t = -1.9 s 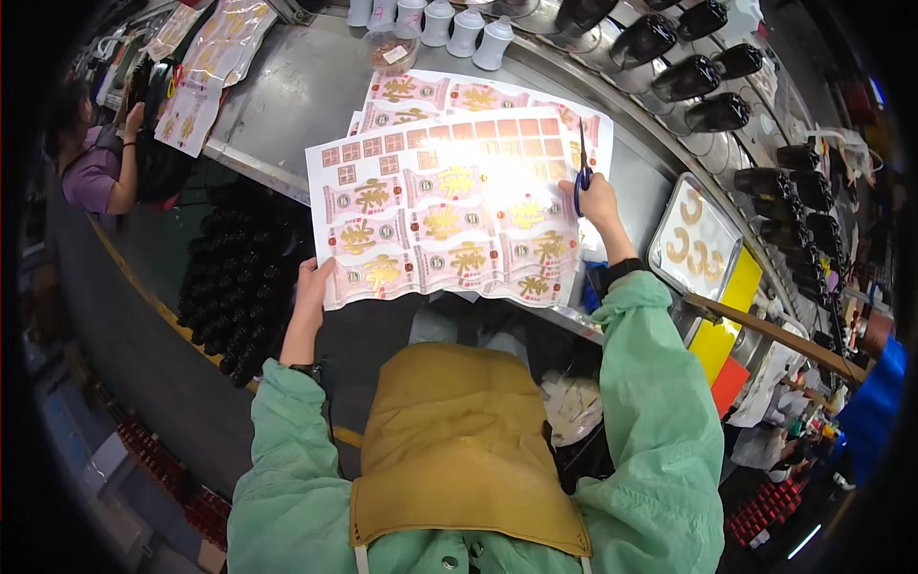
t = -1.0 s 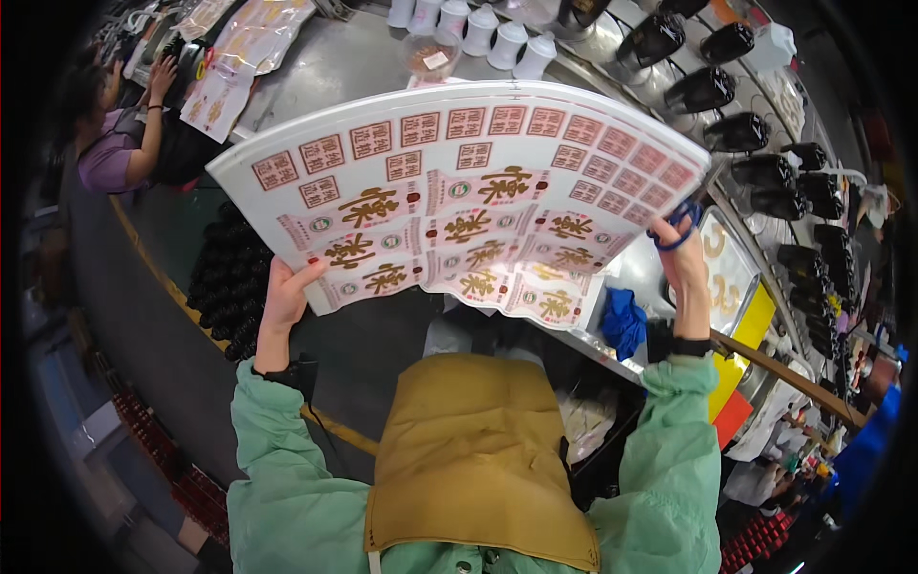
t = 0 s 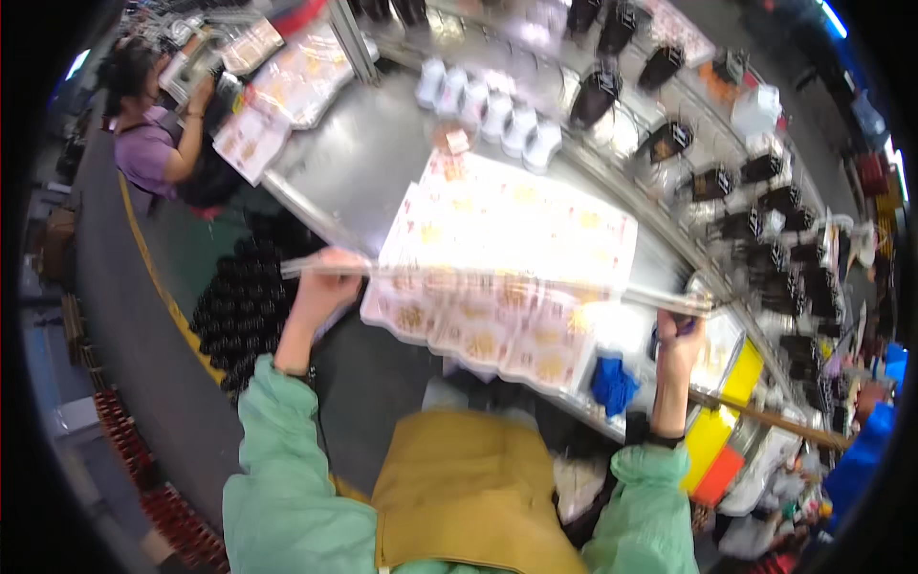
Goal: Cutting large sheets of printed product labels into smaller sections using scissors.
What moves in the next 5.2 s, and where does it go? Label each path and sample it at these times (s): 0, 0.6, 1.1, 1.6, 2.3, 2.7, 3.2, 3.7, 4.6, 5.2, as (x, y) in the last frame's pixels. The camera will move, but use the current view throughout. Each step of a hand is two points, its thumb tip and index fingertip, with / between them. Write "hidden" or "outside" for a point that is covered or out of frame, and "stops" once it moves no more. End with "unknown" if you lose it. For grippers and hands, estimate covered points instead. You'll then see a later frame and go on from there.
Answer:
blue-handled scissors: (691, 316) (648, 331) (597, 304) (583, 313) (594, 300) (682, 323) (665, 305) (621, 274) (633, 277) (632, 275)
pink and gold label sheets: (491, 281) (468, 273) (468, 283) (467, 293) (469, 280) (472, 273) (488, 264) (486, 268) (524, 277) (514, 278)
stack of pink and gold label sheets: (491, 281) (467, 274) (468, 283) (467, 293) (469, 280) (472, 274) (488, 264) (487, 267) (524, 274) (513, 275)
left hand: (359, 277)/(359, 265) (335, 256)/(326, 210) (390, 240)/(374, 206) (390, 236)/(383, 208) (379, 223)/(369, 203) (336, 250)/(325, 213) (356, 264)/(359, 243) (378, 247)/(378, 230) (423, 258)/(438, 225) (419, 255)/(431, 226)
right hand: (662, 308)/(679, 301) (620, 340)/(633, 320) (580, 315)/(589, 311) (567, 325)/(577, 323) (579, 309)/(578, 304) (656, 320)/(668, 311) (642, 301)/(652, 289) (610, 282)/(614, 279) (624, 288)/(633, 285) (622, 290)/(625, 287)

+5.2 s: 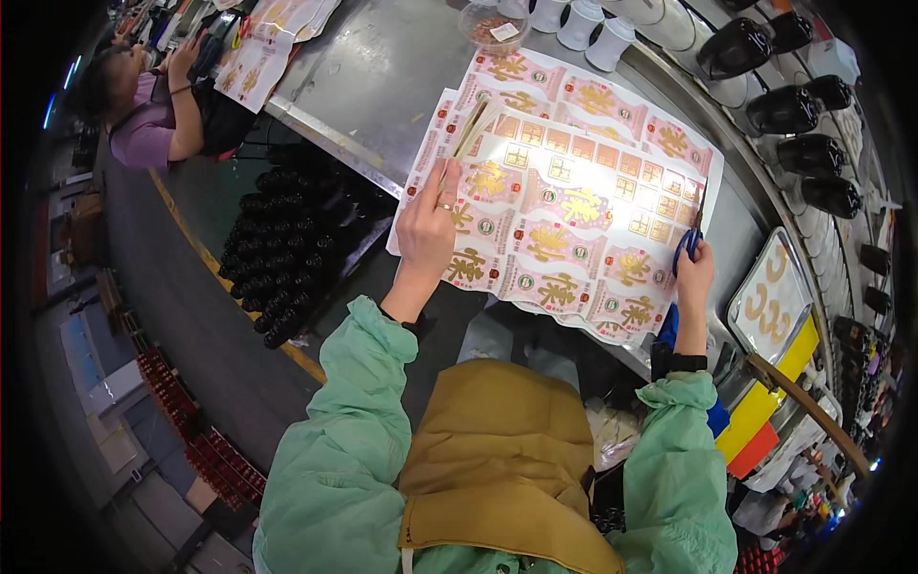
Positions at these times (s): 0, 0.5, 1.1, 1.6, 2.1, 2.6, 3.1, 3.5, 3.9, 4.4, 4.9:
blue-handled scissors: (696, 230) (689, 231) (684, 229) (678, 231) (668, 231) (685, 230) (680, 221) (742, 255) (736, 231) (742, 231) (729, 221)
pink and gold label sheets: (562, 227) (559, 229) (553, 221) (544, 224) (528, 219) (504, 235) (500, 254) (482, 237) (494, 228) (517, 161) (503, 158)
stack of pink and gold label sheets: (562, 227) (558, 229) (549, 222) (536, 224) (524, 218) (501, 207) (464, 191) stops
left hand: (439, 201)/(453, 163) (435, 206)/(458, 168) (436, 206)/(452, 169) (426, 207)/(440, 169) (400, 190)/(399, 160) (359, 231)/(360, 183) (357, 293)/(359, 265) (308, 272)/(278, 232) (356, 211)/(374, 201) (371, 193)/(366, 158) (369, 190)/(366, 160)
right hand: (684, 246)/(687, 242) (678, 247)/(685, 239) (672, 247)/(678, 240) (666, 248)/(673, 239) (659, 241)/(668, 235) (666, 247)/(666, 237) (651, 220)/(657, 221) (728, 245)/(729, 232) (710, 231)/(719, 220) (712, 225)/(719, 217) (699, 220)/(707, 219)

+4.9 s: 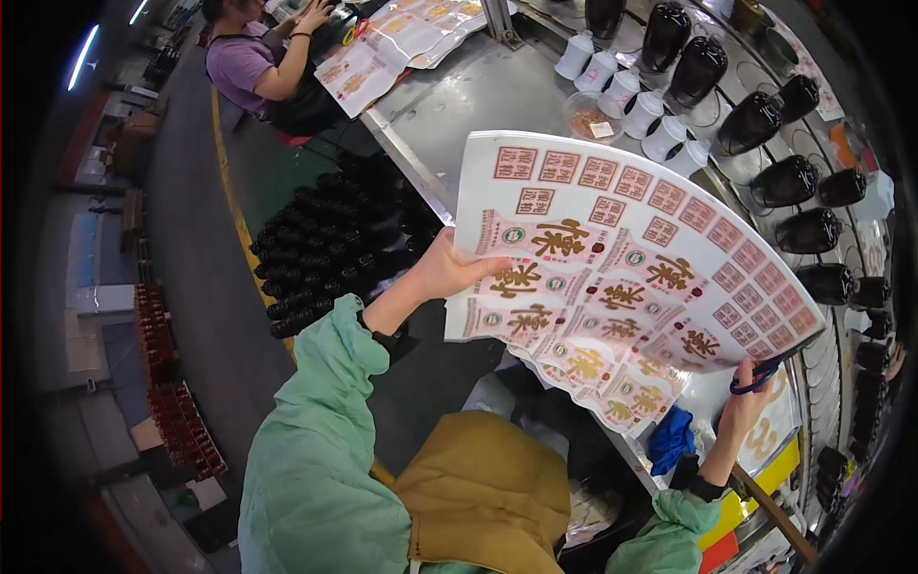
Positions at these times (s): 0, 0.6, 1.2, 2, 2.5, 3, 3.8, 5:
blue-handled scissors: (769, 364) (652, 433) (597, 386) (612, 394) (613, 390) (617, 390) (618, 386) (635, 379)
pink and gold label sheets: (620, 273) (553, 271) (560, 269) (569, 273) (566, 274) (565, 277) (563, 284) (567, 292)
left hand: (505, 265)/(509, 236) (437, 233)/(441, 220) (443, 230)/(448, 219) (450, 232)/(457, 221) (451, 230)/(457, 216) (451, 233)/(456, 216) (453, 237)/(459, 220) (454, 252)/(458, 235)
right hand: (747, 359)/(753, 358) (643, 448)/(632, 431) (595, 396)/(567, 404) (598, 396)/(585, 417) (596, 399)/(590, 418) (600, 395)/(596, 420) (601, 394)/(596, 418) (622, 385)/(608, 390)

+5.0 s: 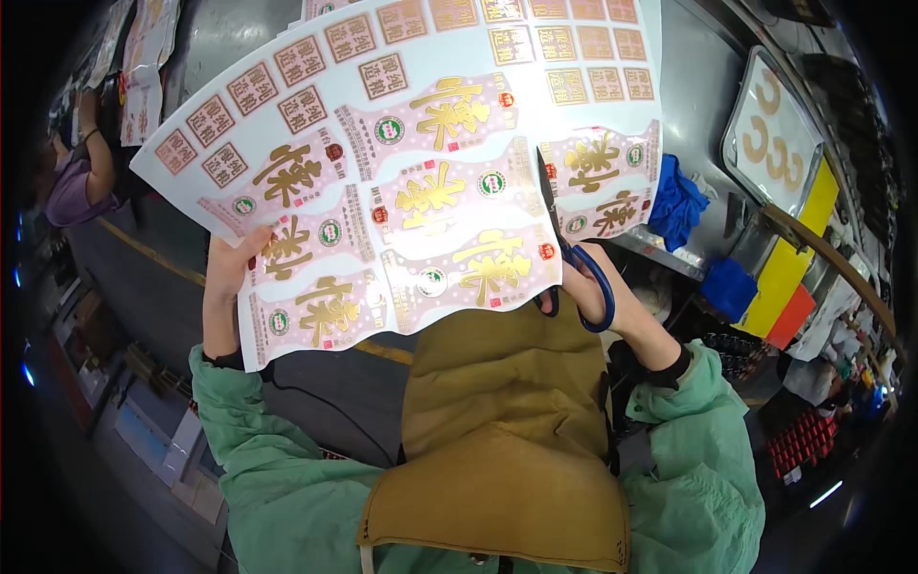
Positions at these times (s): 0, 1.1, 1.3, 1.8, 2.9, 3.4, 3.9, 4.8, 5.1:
blue-handled scissors: (561, 241) (564, 235) (561, 225) (567, 220) (575, 211) (568, 204) (572, 224) (569, 230) (564, 239)
pink and gold label sheets: (423, 169) (426, 198) (417, 196) (419, 213) (422, 240) (405, 242) (399, 256) (395, 259) (394, 264)
left hand: (264, 228)/(262, 206) (275, 269)/(270, 245) (272, 270)/(268, 246) (273, 281)/(270, 259) (269, 295)/(264, 251) (256, 295)/(252, 249) (249, 284)/(251, 238) (251, 283)/(255, 234) (258, 288)/(262, 238)
right hand: (542, 262)/(533, 270) (533, 290)/(523, 261) (543, 270)/(530, 251) (547, 241)/(535, 247) (559, 248)/(563, 260) (561, 249)/(565, 260) (567, 255)/(577, 262) (568, 270)/(581, 275) (566, 278)/(572, 286)

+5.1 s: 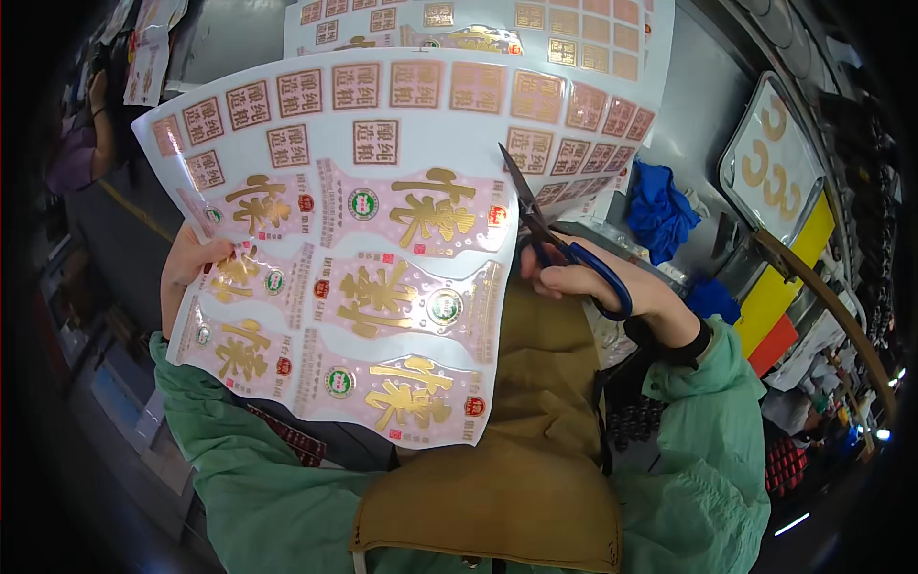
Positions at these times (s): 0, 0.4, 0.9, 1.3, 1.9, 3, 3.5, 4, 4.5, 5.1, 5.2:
blue-handled scissors: (545, 232) (550, 229) (557, 239) (563, 249) (517, 228) (466, 151) (459, 132) (449, 95) (450, 86) (453, 48) (447, 46)
pink and gold label sheets: (370, 241) (373, 242) (373, 252) (366, 261) (360, 262) (340, 233) (335, 231) (327, 222) (311, 208) (297, 184) (293, 184)
left hand: (230, 247)/(244, 199) (229, 245)/(241, 193) (228, 242)/(240, 190) (225, 241)/(240, 192) (237, 255)/(248, 213) (227, 271)/(231, 248) (227, 262)/(229, 229) (216, 255)/(222, 223) (204, 240)/(209, 200) (186, 206)/(194, 166) (184, 204)/(193, 164)
right hand: (542, 274)/(549, 284) (542, 267)/(546, 291) (559, 276)/(570, 290) (574, 275)/(590, 279) (506, 255)/(516, 273) (434, 238)/(435, 214) (428, 213)/(423, 185) (420, 191)/(426, 181) (412, 160)/(419, 134) (412, 100)/(417, 85) (411, 93)/(415, 77)

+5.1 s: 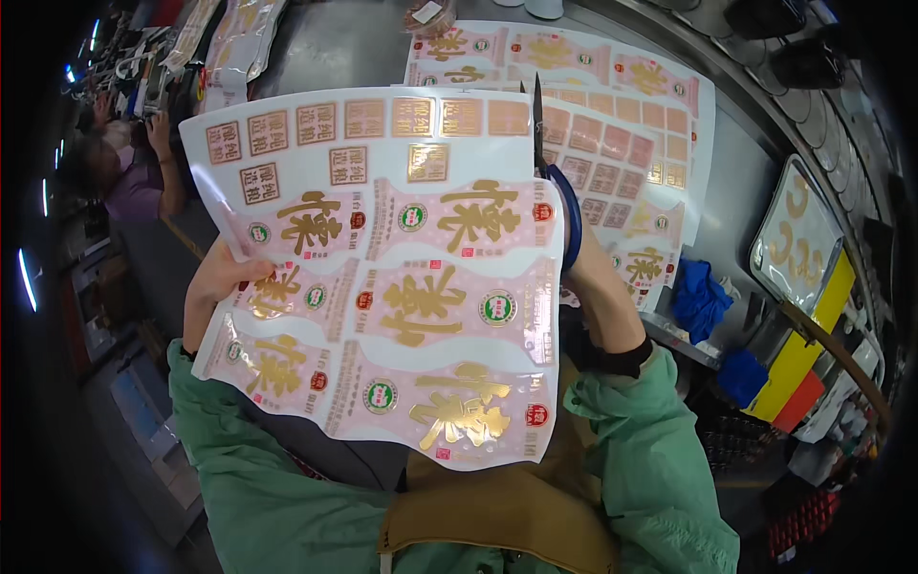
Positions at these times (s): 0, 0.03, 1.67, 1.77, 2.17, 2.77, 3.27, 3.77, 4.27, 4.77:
blue-handled scissors: (542, 165) (538, 163) (672, 200) (662, 205) (748, 202) (686, 188) (665, 166) (765, 127) (662, 295) (555, 334)
pink and gold label sheets: (380, 265) (377, 265) (456, 170) (453, 172) (460, 181) (518, 165) (507, 145) (284, 130) (342, 164) (352, 183)
left hand: (268, 269)/(276, 230) (266, 268)/(274, 228) (267, 227)/(336, 166) (382, 242)/(364, 196) (375, 262)/(358, 208) (435, 212)/(416, 180) (445, 194)/(425, 161) (257, 188)/(239, 174) (283, 222)/(264, 197) (290, 218)/(275, 190)
right hand: (508, 214)/(507, 195) (507, 208)/(506, 187) (624, 224)/(634, 179) (609, 230)/(630, 178) (686, 229)/(713, 187) (651, 183)/(675, 155) (629, 166)/(649, 131) (727, 145)/(729, 131) (645, 315)/(645, 309) (543, 380)/(540, 356)

